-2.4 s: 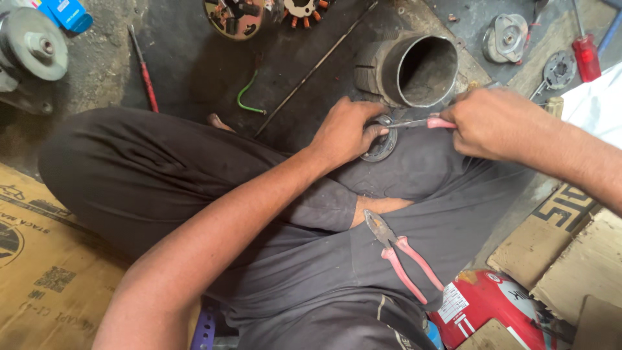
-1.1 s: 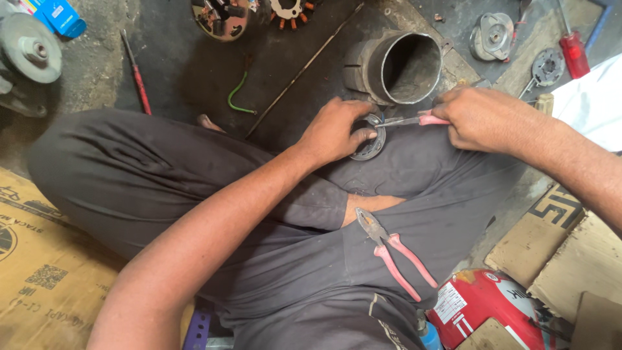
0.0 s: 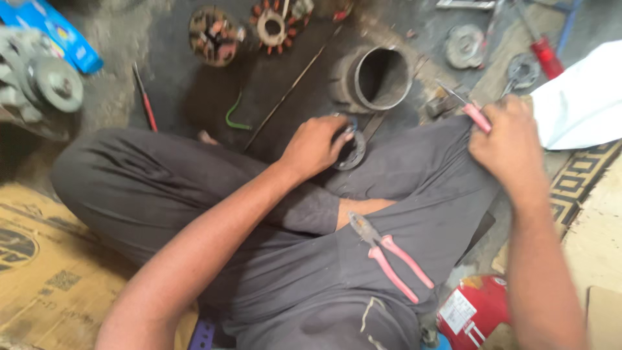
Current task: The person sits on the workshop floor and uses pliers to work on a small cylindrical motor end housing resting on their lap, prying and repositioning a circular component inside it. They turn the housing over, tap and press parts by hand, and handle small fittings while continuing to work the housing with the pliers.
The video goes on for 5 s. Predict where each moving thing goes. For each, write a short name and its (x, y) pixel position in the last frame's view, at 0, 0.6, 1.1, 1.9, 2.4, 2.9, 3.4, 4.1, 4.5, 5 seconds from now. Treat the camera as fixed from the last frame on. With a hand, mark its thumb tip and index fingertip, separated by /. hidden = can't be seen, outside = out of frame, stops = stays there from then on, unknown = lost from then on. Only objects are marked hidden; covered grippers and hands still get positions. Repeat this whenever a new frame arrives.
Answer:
pink-handled combination pliers: (383, 251) (383, 251) (383, 251) (383, 251) (383, 251) (383, 251) (383, 251) (383, 251) (394, 247) (553, 228)
pink-handled needle-nose pliers: (469, 110) (429, 93) (420, 93) stops
dark metal rod with flat round head: hidden outside outside outside (331, 62) (414, 152) (403, 138) (402, 138) (409, 138) (407, 134)
left hand: (350, 136)/(348, 122) (333, 141)/(335, 119) (335, 132)/(332, 123) outside unknown
right hand: (477, 123)/(481, 116) (419, 110)/(422, 90) (408, 119)/(407, 88) (451, 68)/(457, 60) (462, 113)/(469, 103) (436, 166)/(457, 145) (427, 149)/(443, 129) (421, 147)/(439, 125) (410, 256)/(428, 225) (510, 244)/(547, 215)

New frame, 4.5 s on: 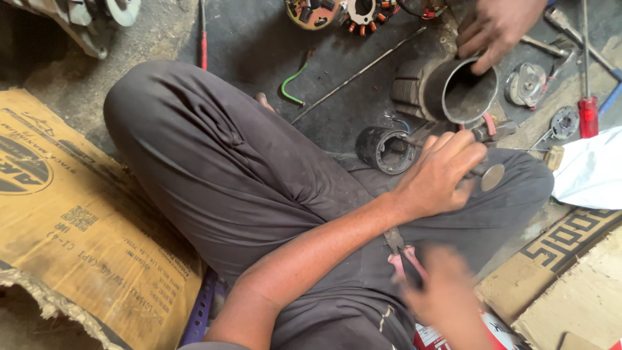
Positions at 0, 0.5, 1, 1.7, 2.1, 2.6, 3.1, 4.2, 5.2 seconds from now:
pink-handled combination pliers: (404, 260) (583, 282) (490, 202) (502, 205) (524, 205) (537, 210) (509, 206) (517, 206) (500, 198)
left hand: (467, 181)/(481, 156) (461, 170)/(477, 152) (457, 171)/(472, 153) (457, 171)/(472, 153) (461, 169)/(476, 150) (462, 166)/(476, 143) stops
right hand: (407, 270)/(432, 245) (514, 282)/(557, 265) (474, 221)/(527, 190) (471, 218)/(511, 184) (484, 221)/(525, 190) (495, 229)/(532, 205) (480, 225)/(514, 194) (486, 223)/(526, 194) (474, 217)/(510, 186)

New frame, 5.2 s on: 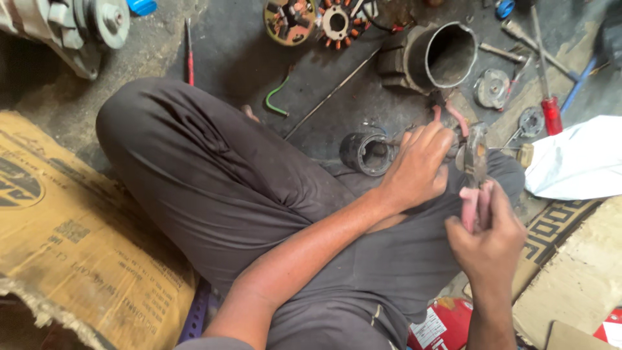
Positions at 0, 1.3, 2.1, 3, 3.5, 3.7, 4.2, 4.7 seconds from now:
small black cylindrical motor housing: (367, 154) (367, 156) (358, 154) (485, 246) (473, 306) (488, 337) (492, 341) (390, 141)
pink-handled combination pliers: (474, 190) (428, 265) (429, 266) (470, 319) stops
dark metal rod with flat round head: (423, 150) (297, 131) (287, 135) (365, 152) stops
left hand: (440, 168)/(449, 143) (356, 139)/(360, 132) (349, 145)/(357, 132) (446, 278)/(449, 198) outside/(495, 268) outside/(485, 285) outside/(493, 291) (365, 158)/(379, 102)
right hand: (457, 213)/(487, 182) (394, 284)/(418, 256) (390, 279)/(413, 252) (455, 280)/(482, 249) (467, 338)/(495, 297) (496, 317)/(511, 293) (483, 313)/(485, 288) outside

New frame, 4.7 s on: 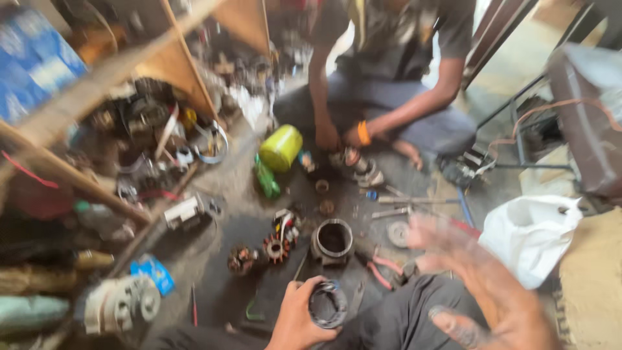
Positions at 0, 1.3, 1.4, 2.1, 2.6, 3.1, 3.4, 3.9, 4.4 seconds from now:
small black cylindrical motor housing: (328, 304) (314, 305) stops
dark metal rod with flat round head: (269, 318) (269, 318) (270, 319) (274, 327) (277, 331) (262, 327) stops
small round red-rimmed tin: (327, 207) (327, 207) (327, 207) (327, 207) (327, 207) (330, 207) (363, 199) (355, 289) (302, 278)
left hand: (339, 328)/(327, 279) (312, 323)/(318, 281) (289, 315)/(285, 280) (242, 321)/(232, 319) (255, 334)/(240, 341) (269, 306)/(256, 300) (311, 281)/(302, 280) (341, 283)/(365, 277) (291, 278)/(315, 265)
right hand: (447, 311)/(447, 243) (363, 289)/(364, 277) (361, 288)/(363, 278) (349, 273)/(354, 268) (351, 216)/(352, 210) (328, 217)/(322, 196) (359, 204)/(359, 193) (398, 279)/(398, 267) (414, 263)/(415, 253)

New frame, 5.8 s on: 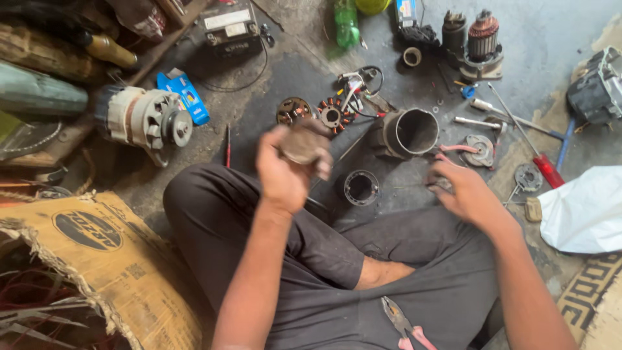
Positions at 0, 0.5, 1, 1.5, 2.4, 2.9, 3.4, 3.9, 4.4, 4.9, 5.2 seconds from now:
small round red-rimmed tin: (302, 145) (383, 184) (384, 200) (387, 205) (391, 203) (384, 197) (382, 196) (379, 198) (376, 194) (375, 189) (388, 190)
flat metal hacksaw blade: hidden (506, 262) (465, 253) (490, 287) (496, 303) (467, 296) (452, 287) (436, 286) (423, 275) (414, 241) (472, 284)
left hand: (278, 126)/(317, 131) (364, 174)/(398, 166) (357, 185)/(409, 184) (364, 199)/(405, 196) (376, 203)/(412, 198) (369, 197)/(403, 191) (366, 199)/(401, 194) (363, 202)/(400, 198) (360, 195)/(395, 186) (362, 192)/(400, 181) (378, 196)/(412, 182)
right hand: (437, 190)/(434, 174) (498, 246)/(495, 209) (444, 255)/(466, 227) (428, 256)/(436, 229) (409, 243)/(406, 215) (395, 237)/(395, 214) (391, 236)/(394, 211) (387, 240)/(393, 216) (385, 237)/(392, 214) (406, 234)/(417, 207) (415, 230)/(416, 204)

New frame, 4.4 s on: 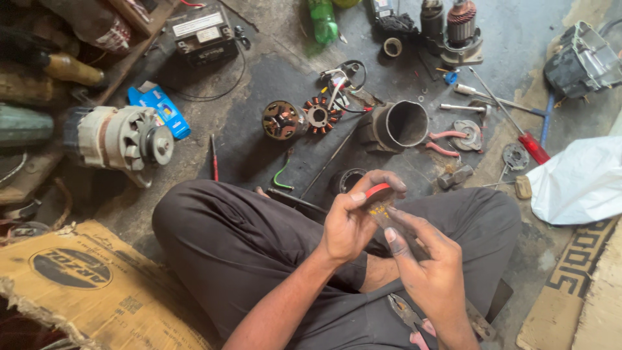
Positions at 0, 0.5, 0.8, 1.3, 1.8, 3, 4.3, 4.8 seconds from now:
small round red-rimmed tin: (377, 193) (376, 190) (390, 189) (393, 190) (386, 190) hidden (304, 170) (304, 170)
flat metal hacksaw blade: (435, 272) (424, 237) (493, 276) (498, 280) (481, 278) (424, 225) (446, 260) (446, 251)
left hand: (359, 195)/(393, 181) (362, 192)/(398, 177) (378, 194)/(410, 176) (382, 193)/(413, 178) (377, 190)/(409, 180) (316, 147)/(313, 148) (427, 262)/(437, 256) (430, 254)/(434, 249)
right hand: (389, 234)/(393, 210) (409, 228)/(417, 200) (419, 224)/(417, 198) (416, 222)/(409, 196) (403, 220)/(401, 196) (418, 237)/(423, 205) (451, 274)/(447, 249) (459, 266)/(458, 245)

